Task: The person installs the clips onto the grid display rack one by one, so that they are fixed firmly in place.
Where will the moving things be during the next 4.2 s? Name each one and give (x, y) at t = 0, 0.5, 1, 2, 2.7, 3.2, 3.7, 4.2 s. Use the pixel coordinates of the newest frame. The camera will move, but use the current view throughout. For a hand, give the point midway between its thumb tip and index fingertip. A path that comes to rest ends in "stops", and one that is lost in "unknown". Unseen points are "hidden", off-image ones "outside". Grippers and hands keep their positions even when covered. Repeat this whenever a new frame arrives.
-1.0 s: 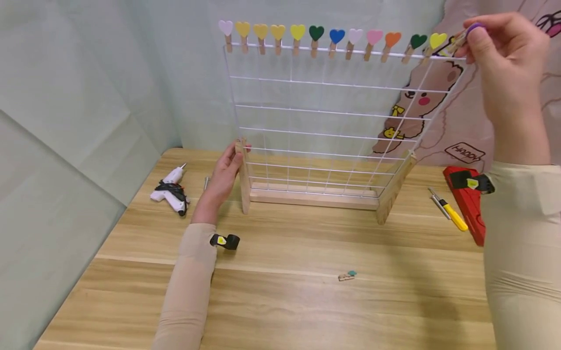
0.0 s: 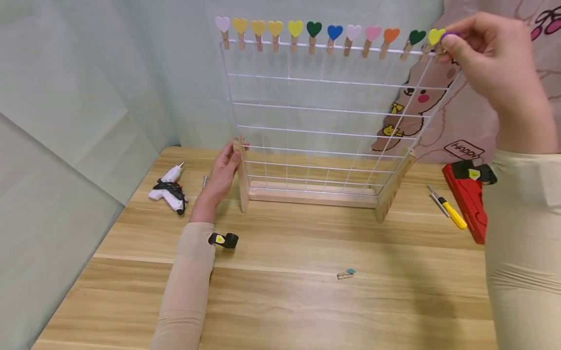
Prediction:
teal heart clip: (346, 274) (346, 274) (346, 274) (347, 272) (343, 275) (342, 275) (377, 207) (476, 88)
right hand: (438, 39) (438, 33) (458, 33) (348, 265) (338, 273) (335, 272) (374, 210) (477, 84)

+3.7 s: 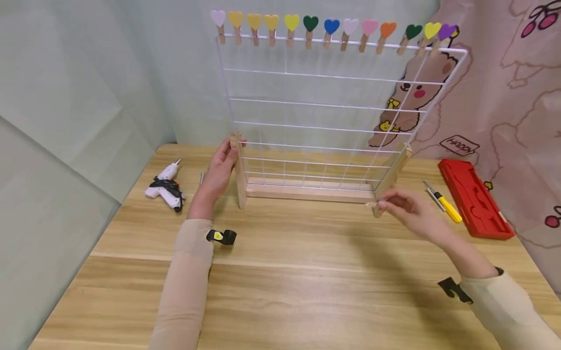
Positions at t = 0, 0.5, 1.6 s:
teal heart clip: (374, 203) (472, 83) (473, 38)
right hand: (371, 206) (474, 79) (476, 27)

